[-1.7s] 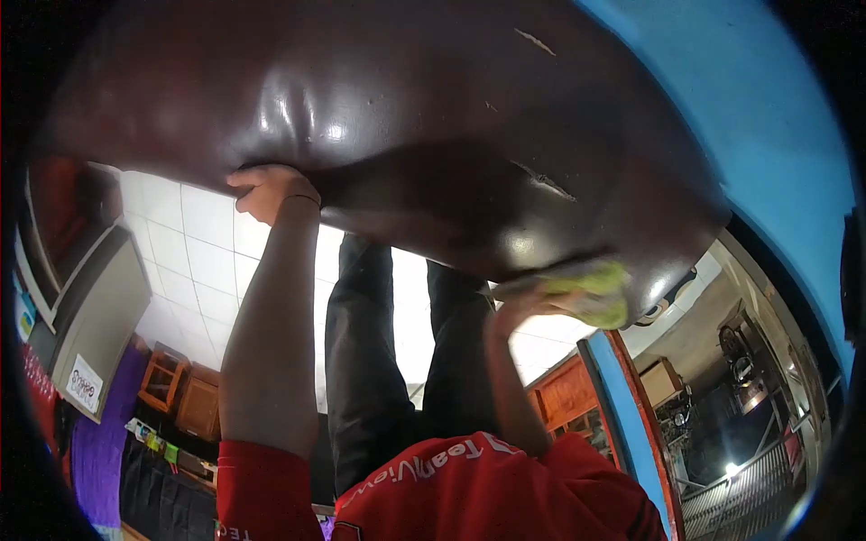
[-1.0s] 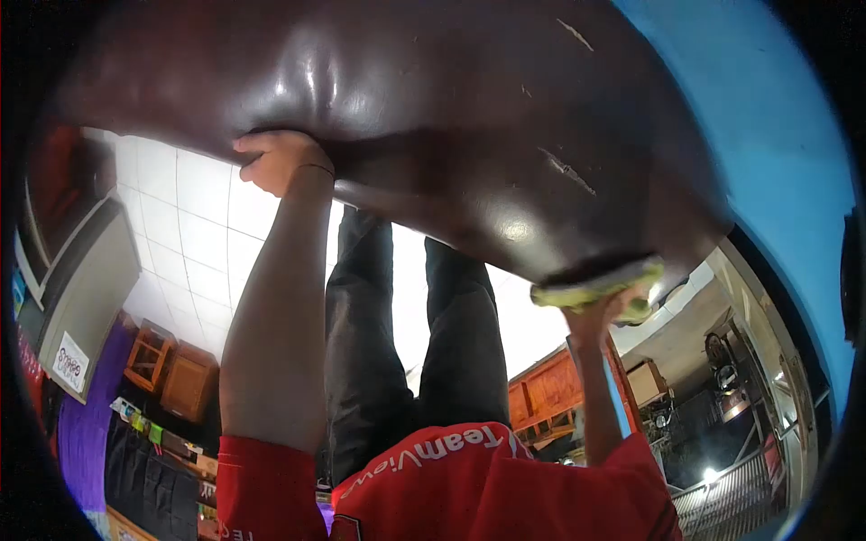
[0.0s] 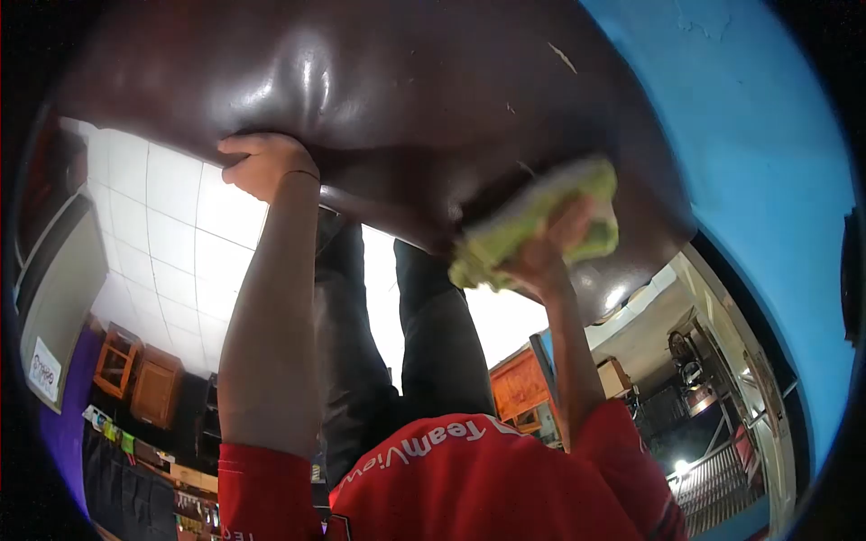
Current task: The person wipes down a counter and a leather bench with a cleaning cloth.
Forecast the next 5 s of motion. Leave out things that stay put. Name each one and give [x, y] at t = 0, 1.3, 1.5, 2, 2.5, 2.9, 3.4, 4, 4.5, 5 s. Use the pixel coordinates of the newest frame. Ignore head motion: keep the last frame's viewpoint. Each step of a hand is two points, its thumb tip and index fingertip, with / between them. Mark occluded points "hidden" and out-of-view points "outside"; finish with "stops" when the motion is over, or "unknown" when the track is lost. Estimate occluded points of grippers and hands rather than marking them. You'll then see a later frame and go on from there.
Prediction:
green and grey striped cleaning cloth: [544, 220] [588, 65] [632, 146] outside [456, 64] [360, 73] [305, 131] [442, 215] [186, 98] [294, 102]
left hand: [223, 145]/[248, 166] [220, 142]/[238, 165] [215, 145]/[232, 167] [221, 142]/[232, 164] [218, 143]/[226, 168] [215, 144]/[225, 169] [78, 97]/[100, 80] [135, 29]/[102, 100] [132, 28]/[99, 106] [144, 32]/[98, 109]
right hand: [489, 265]/[510, 223] [582, 98]/[582, 23] [612, 152]/[623, 76] [400, 3]/outside [424, 133]/[463, 22] [356, 161]/[361, 12] [294, 181]/[288, 107] [387, 223]/[451, 190] [195, 159]/[166, 85] [265, 164]/[315, 45]

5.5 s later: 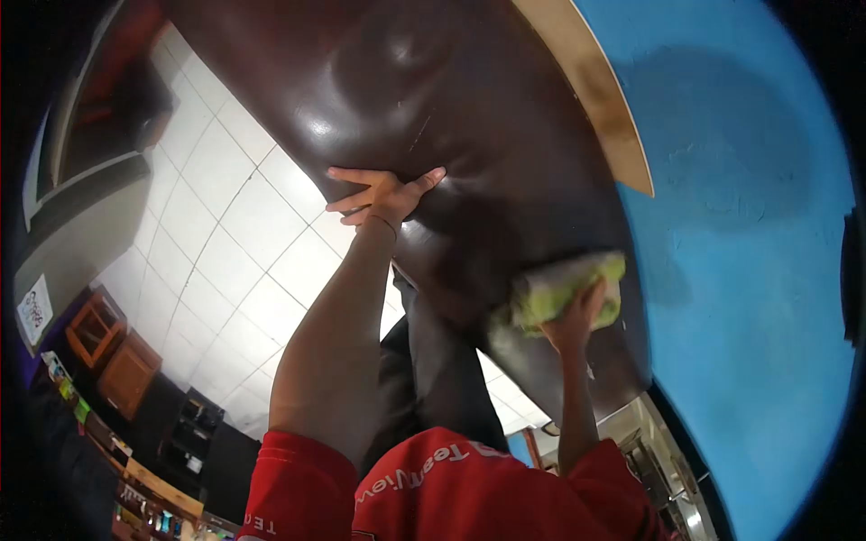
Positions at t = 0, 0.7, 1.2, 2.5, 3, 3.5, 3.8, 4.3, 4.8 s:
green and grey striped cleaning cloth: [568, 292] [534, 151] [476, 260] [329, 102] [394, 197] [435, 234] [450, 172] [432, 95] outside
left hand: [442, 175]/[353, 172] [440, 170]/[331, 177] [392, 153]/[307, 165] [296, 25]/[211, 68] [296, 23]/[214, 72] [302, 26]/[222, 71] [296, 22]/[215, 71] [297, 31]/[225, 68] [296, 21]/[214, 71]
right hand: [534, 315]/[589, 273] [506, 183]/[563, 129] [428, 292]/[497, 238] [298, 164]/[331, 80] [358, 212]/[405, 168] [397, 256]/[428, 211] [393, 208]/[436, 164] [408, 144]/[446, 57] outside

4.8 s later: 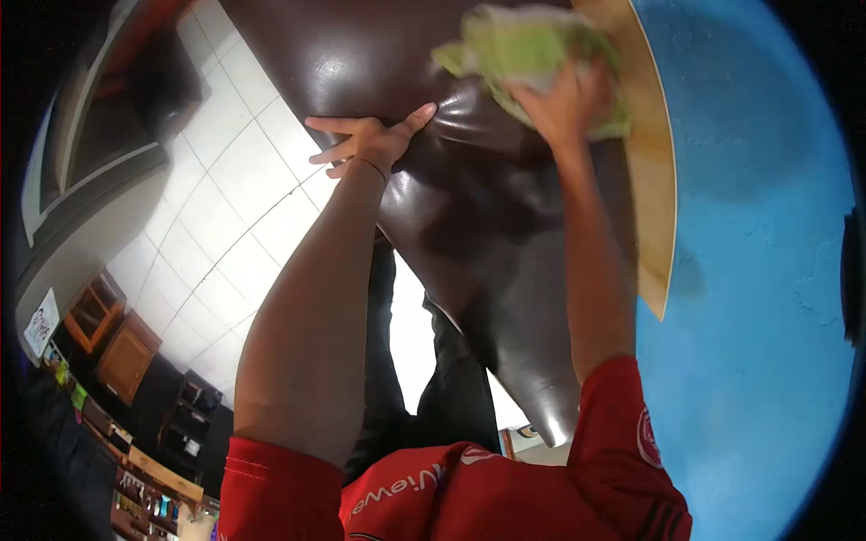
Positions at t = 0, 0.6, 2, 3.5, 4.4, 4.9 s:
green and grey striped cleaning cloth: [539, 65] [537, 314] [345, 68] [594, 141] [516, 153] hidden
left hand: [428, 110]/[308, 130] [432, 112]/[310, 133] outside stops
right hand: [507, 89]/[574, 44] [498, 314]/[575, 298] [330, 105]/[355, 44] [567, 106]/[609, 161] [499, 116]/[533, 176] unknown

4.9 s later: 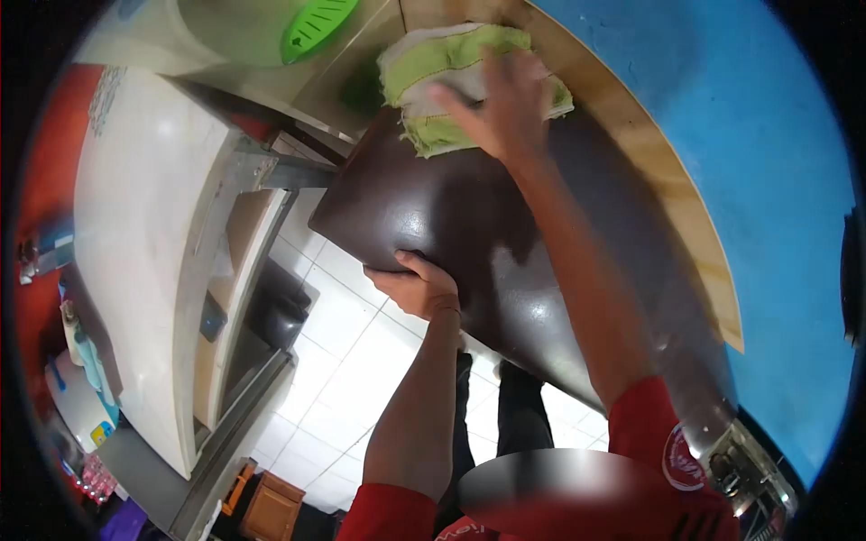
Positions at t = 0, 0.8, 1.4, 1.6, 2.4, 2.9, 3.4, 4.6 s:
green and grey striped cleaning cloth: [468, 87] [502, 102] [422, 214] [525, 336] [402, 235] [398, 267] [409, 249] [510, 326]
left hand: [400, 252]/[365, 265] [530, 94]/[504, 49] [442, 208]/[384, 184] [539, 340]/[479, 328] [408, 245]/[404, 230] [409, 270]/[385, 260] [419, 241]/[401, 233] [519, 323]/[500, 315]
right hand: [450, 90]/[492, 47] [638, 222]/[666, 210] [636, 223]/[665, 212] [634, 223]/[660, 211] [428, 291]/[387, 269] [419, 294]/[391, 265] [419, 294]/[396, 257] [579, 395]/[580, 376]

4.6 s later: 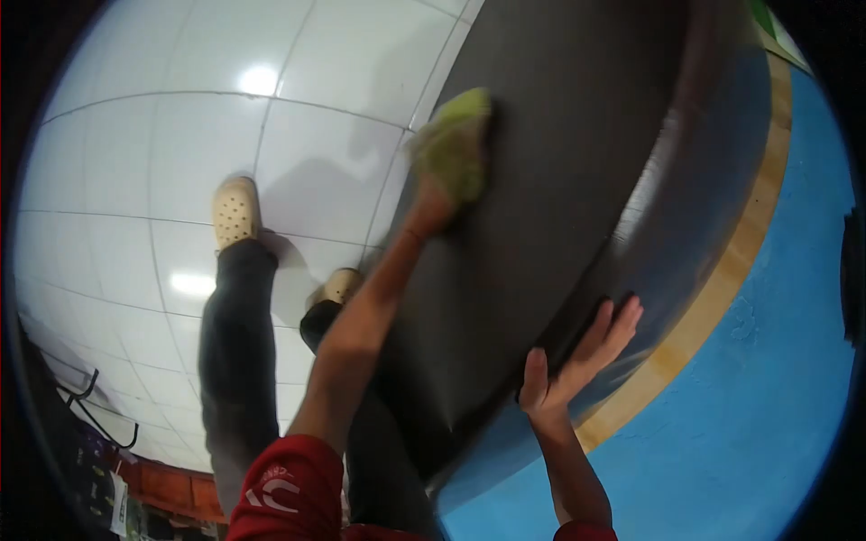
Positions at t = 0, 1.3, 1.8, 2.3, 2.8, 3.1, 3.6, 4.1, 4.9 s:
green and grey striped cleaning cloth: [452, 146] [559, 261] [485, 269] [396, 248] [377, 271] [497, 428] [380, 333] [355, 341] [362, 359]
left hand: [477, 156]/[464, 120] [551, 332]/[549, 234] [484, 318]/[475, 256] [412, 260]/[409, 238] [397, 264]/[393, 246] [478, 444]/[477, 402] [398, 346]/[390, 317] [377, 330]/[377, 312] [377, 366]/[368, 341]
right hand: [537, 352]/[614, 307] [559, 365]/[618, 310] [556, 361]/[611, 304] [559, 361]/[608, 307] [563, 352]/[591, 314] [563, 347]/[593, 312] [557, 352]/[587, 315] [559, 352]/[582, 320] [430, 466]/[443, 461]

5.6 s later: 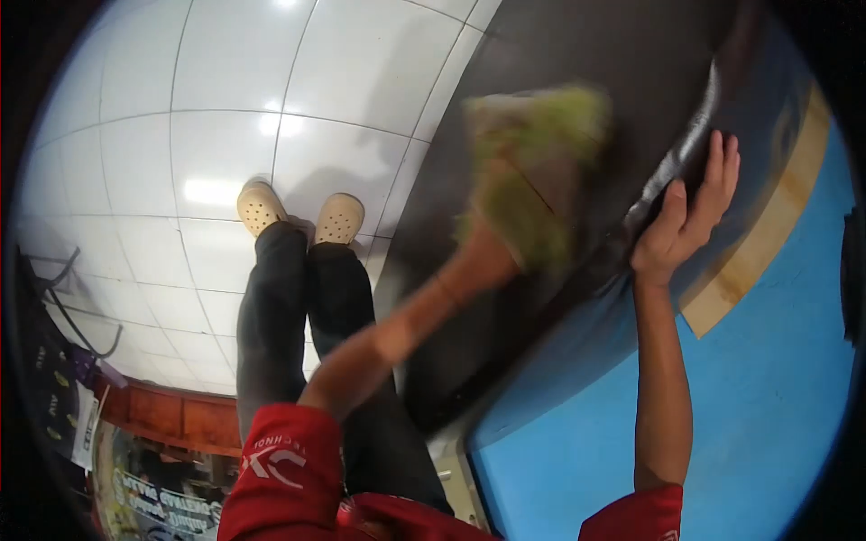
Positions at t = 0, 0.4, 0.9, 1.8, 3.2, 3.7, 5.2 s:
green and grey striped cleaning cloth: [530, 169] [427, 160] [436, 164] [522, 293] [407, 322] [425, 412] [377, 369]
left hand: [544, 212]/[535, 156] [451, 157]/[444, 141] [446, 180]/[448, 162] [521, 329]/[523, 280] [416, 352]/[414, 324] [419, 422]/[416, 401] [380, 394]/[381, 375]
right hand: [685, 183]/[718, 136] [682, 184]/[715, 131] [684, 184]/[712, 135] [687, 178]/[721, 141] [454, 375]/[462, 375] [456, 370]/[475, 361] [473, 348]/[488, 325]

